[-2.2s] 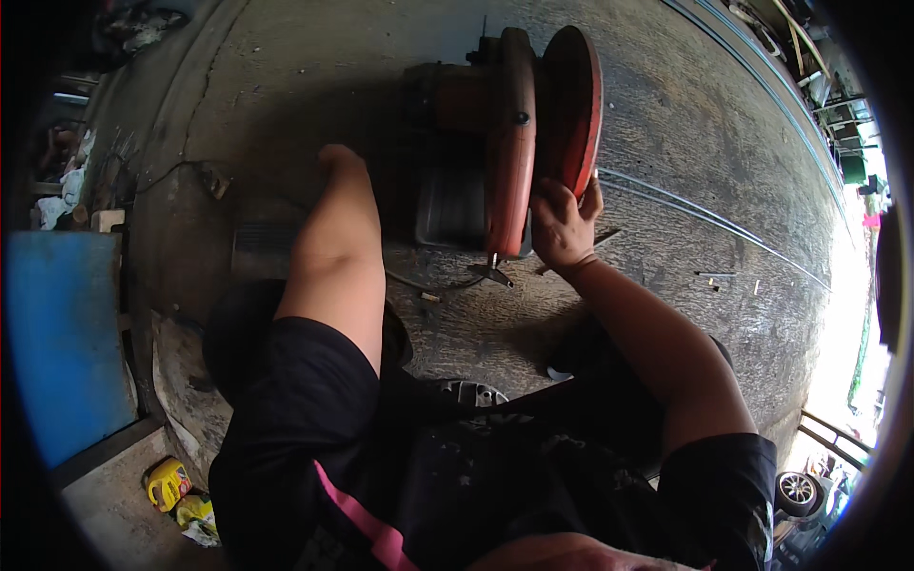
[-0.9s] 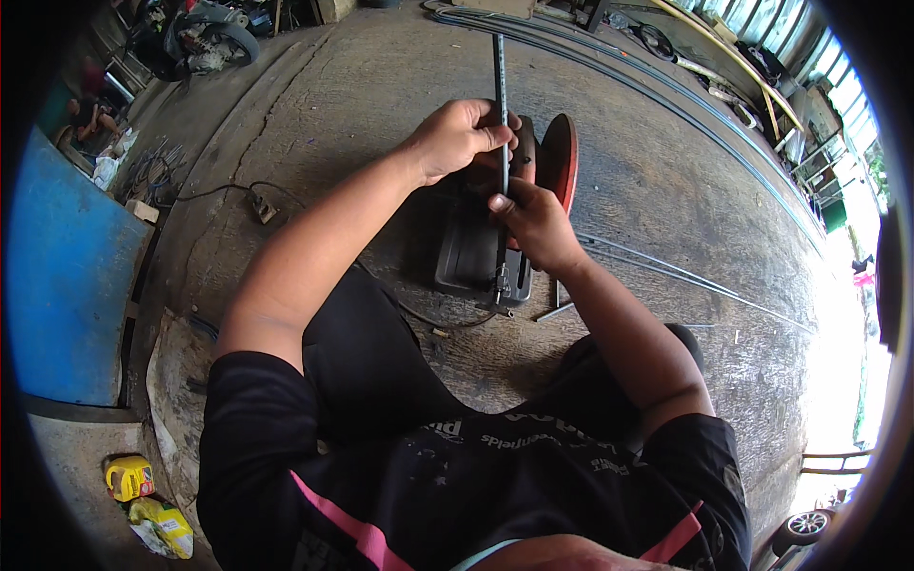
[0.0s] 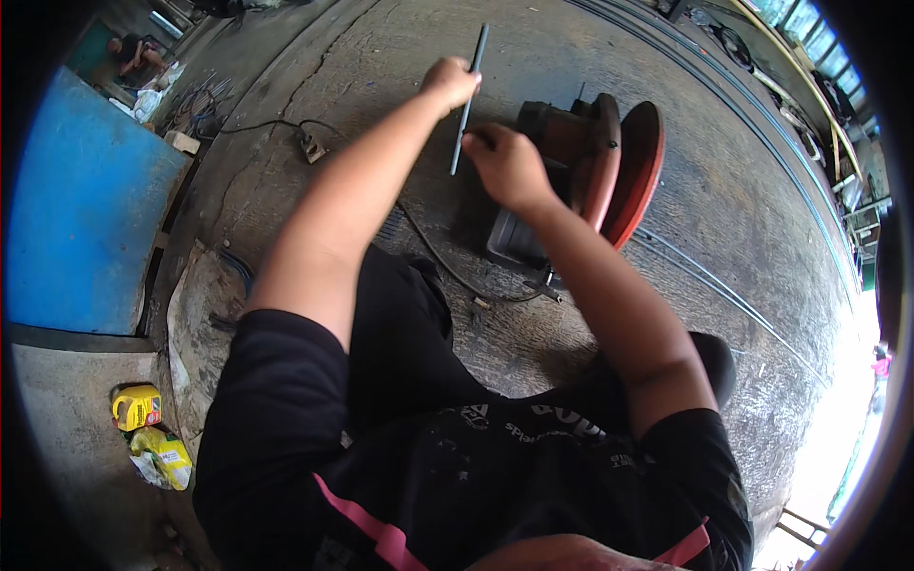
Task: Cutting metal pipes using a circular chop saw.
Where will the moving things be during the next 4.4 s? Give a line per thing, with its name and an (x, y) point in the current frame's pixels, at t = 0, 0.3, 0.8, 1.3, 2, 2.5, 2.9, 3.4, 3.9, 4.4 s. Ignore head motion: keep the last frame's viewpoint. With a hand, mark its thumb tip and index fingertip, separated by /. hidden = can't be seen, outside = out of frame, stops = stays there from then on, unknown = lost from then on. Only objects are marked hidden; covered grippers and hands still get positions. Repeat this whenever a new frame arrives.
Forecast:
short grey metal rod: (468, 100) (455, 140) (431, 175) (428, 180) stops
left hand: (479, 79)/(474, 81) (455, 153)/(448, 149) (435, 183)/(423, 174) (431, 182)/(411, 178) (517, 257)/(530, 281) (512, 286)/(512, 294) (498, 284)/(502, 290) (506, 281)/(506, 285) stops
right hand: (468, 145)/(473, 139) (445, 205)/(447, 195) (456, 245)/(455, 243) (472, 255)/(473, 252) (548, 315)/(547, 304) (560, 314)/(565, 277) (562, 348)/(562, 344) (557, 312)/(567, 276) (557, 309)/(564, 278) (558, 311)/(560, 287)

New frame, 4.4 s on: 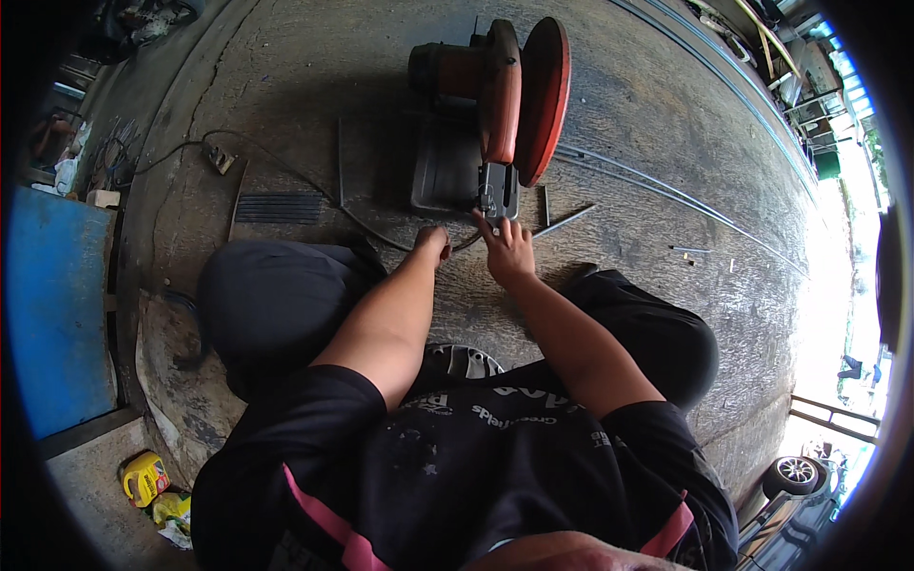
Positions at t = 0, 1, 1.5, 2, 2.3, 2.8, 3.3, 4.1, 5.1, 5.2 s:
left hand: (444, 231)/(447, 237) (454, 223)/(458, 228) (464, 221)/(460, 232) (480, 212)/(458, 217) (489, 218)/(467, 217) (510, 225)/(482, 218) (455, 216)/(463, 229) (479, 237)/(477, 236) (434, 61)/(425, 76) (472, 42)/(466, 62)
right hand: (502, 249)/(498, 225) (505, 248)/(511, 216) (476, 235)/(494, 227) (471, 218)/(480, 231) (469, 228)/(476, 234) (464, 233)/(469, 240) (479, 221)/(491, 228) (477, 222)/(487, 235) (586, 115)/(578, 130) (584, 85)/(577, 90)

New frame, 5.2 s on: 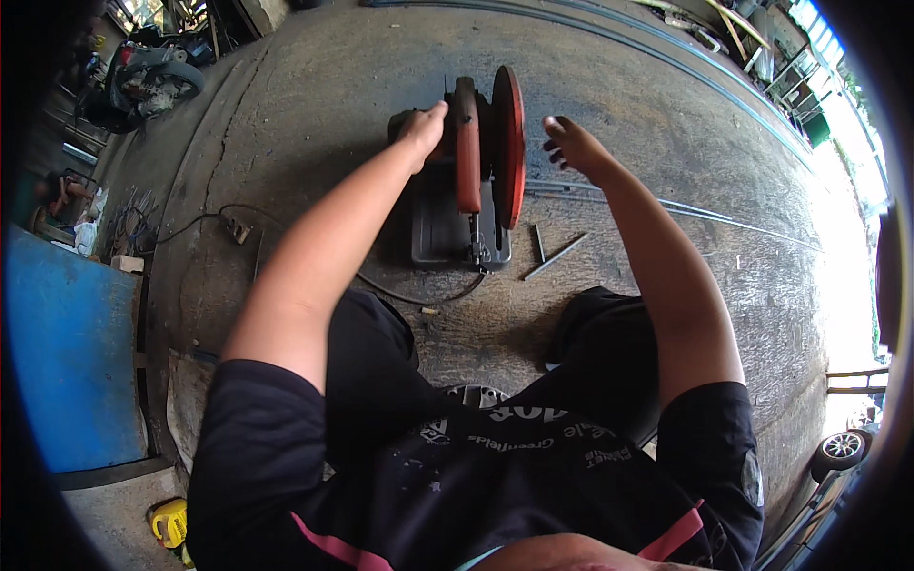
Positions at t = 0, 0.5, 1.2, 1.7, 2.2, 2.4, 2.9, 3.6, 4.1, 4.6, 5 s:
red circular chop saw: (468, 140) (469, 130) (469, 75) (468, 76) (468, 80) (469, 84) (472, 113) (470, 130) (469, 140) stops
left hand: (438, 105)/(438, 123) (490, 105)/(484, 124) (499, 42)/(486, 45) (499, 46)/(485, 49) (499, 48)/(486, 52) (497, 48)/(486, 54) (491, 81)/(485, 89) (492, 112)/(488, 126) (490, 134)/(487, 150) (489, 145)/(486, 158) (489, 149)/(486, 159)
right hand: (543, 124)/(541, 129) (506, 141)/(535, 98) (507, 36)/(509, 22) (507, 41)/(513, 22) (506, 40)/(513, 25) (508, 48)/(518, 33) (506, 96)/(528, 70) (507, 128)/(532, 96) (508, 146)/(531, 116) (510, 154)/(531, 125) (510, 158)/(530, 129)

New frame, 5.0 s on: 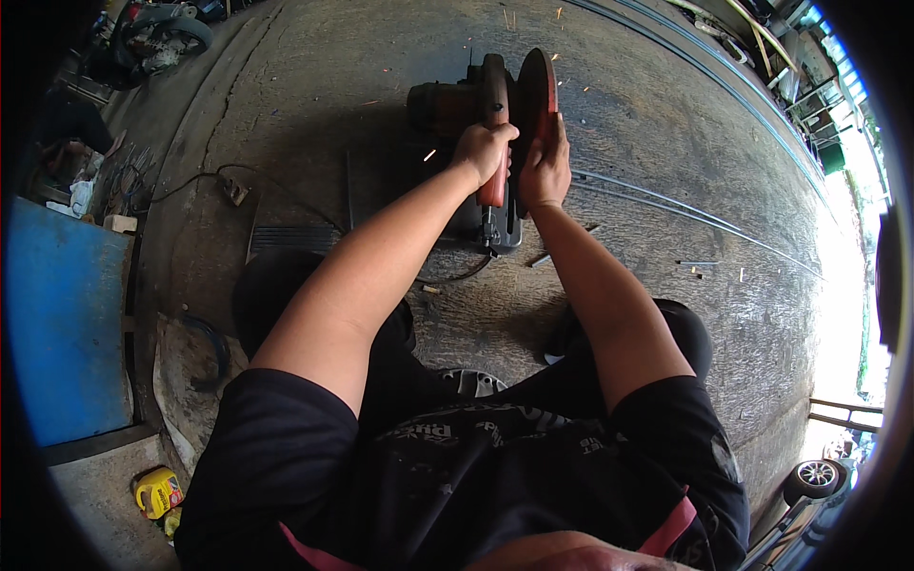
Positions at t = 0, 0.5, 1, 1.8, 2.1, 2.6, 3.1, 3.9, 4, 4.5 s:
red circular chop saw: (496, 123) (495, 123) (495, 123) (494, 124) (495, 125) (496, 112) (499, 102) (493, 124) stops
left hand: (517, 129)/(512, 139) (517, 131)/(513, 140) (516, 133)/(512, 141) (515, 135)/(512, 140) (516, 134)/(511, 140) (522, 106)/(516, 120) (524, 87)/(519, 101) (517, 135)/(511, 143) stops
right hand: (537, 140)/(562, 113) (538, 141)/(559, 117) (537, 142)/(559, 118) (536, 144)/(559, 118) (537, 145)/(558, 120) (544, 121)/(565, 94) (547, 105)/(567, 79) (538, 150)/(561, 120) stops

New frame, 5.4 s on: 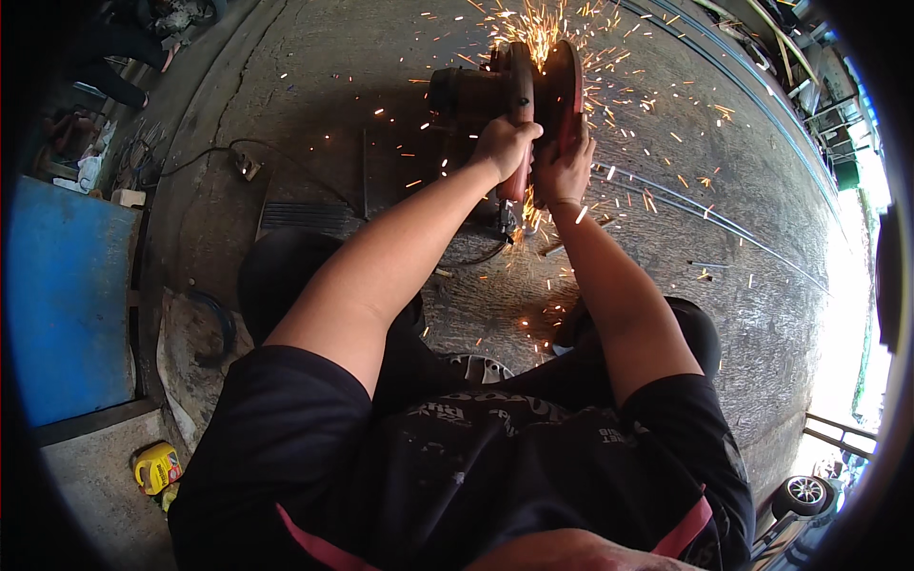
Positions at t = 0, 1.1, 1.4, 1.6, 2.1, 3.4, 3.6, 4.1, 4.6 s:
red circular chop saw: (520, 111) (519, 114) (519, 113) (518, 113) (518, 114) (528, 72) (533, 48) (532, 45) (533, 38)
left hand: (540, 128)/(534, 135) (539, 130)/(532, 137) (538, 131)/(532, 136) (537, 132)/(531, 137) (538, 134)/(531, 138) (559, 31)/(547, 40) outside/(553, 8) outside outside
right hand: (554, 143)/(583, 116) (554, 145)/(583, 118) (553, 147)/(582, 118) (553, 146)/(582, 119) (552, 148)/(581, 121) (573, 57)/(598, 34) (577, 20)/outside outside (592, 49)/(599, 32)

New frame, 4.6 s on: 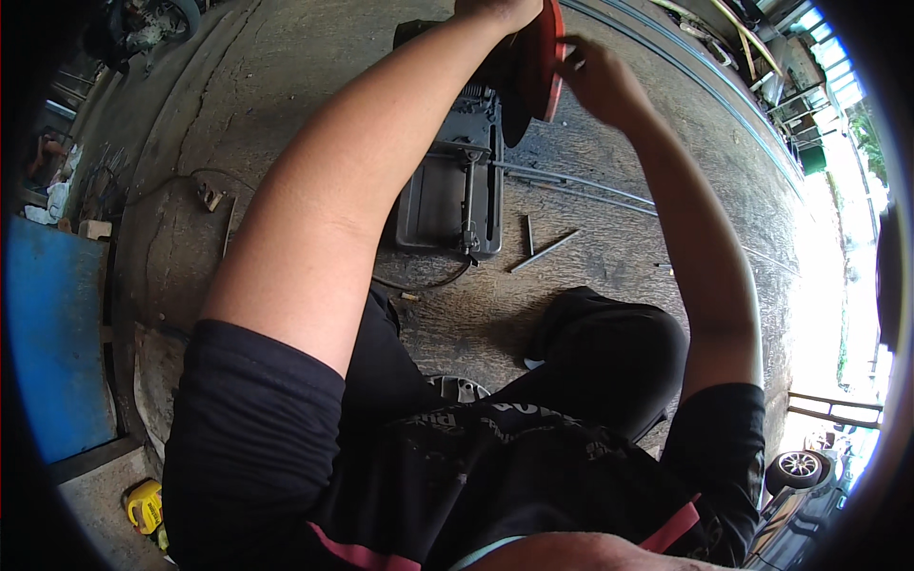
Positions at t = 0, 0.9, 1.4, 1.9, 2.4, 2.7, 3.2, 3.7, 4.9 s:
left hand: outside (466, 258)/(449, 236) (483, 259)/(459, 253) (467, 253)/(467, 258) (461, 306)/(460, 297) (464, 302)/(460, 271) (470, 304)/(480, 271) (466, 320)/(456, 314) (458, 299)/(476, 262)
right hand: (554, 66)/(561, 47) (519, 283)/(525, 266) (535, 295)/(536, 279) (519, 283)/(533, 279) (506, 293)/(508, 292) (510, 292)/(511, 291) (511, 291)/(514, 291) (500, 293)/(507, 290) (501, 293)/(504, 293)

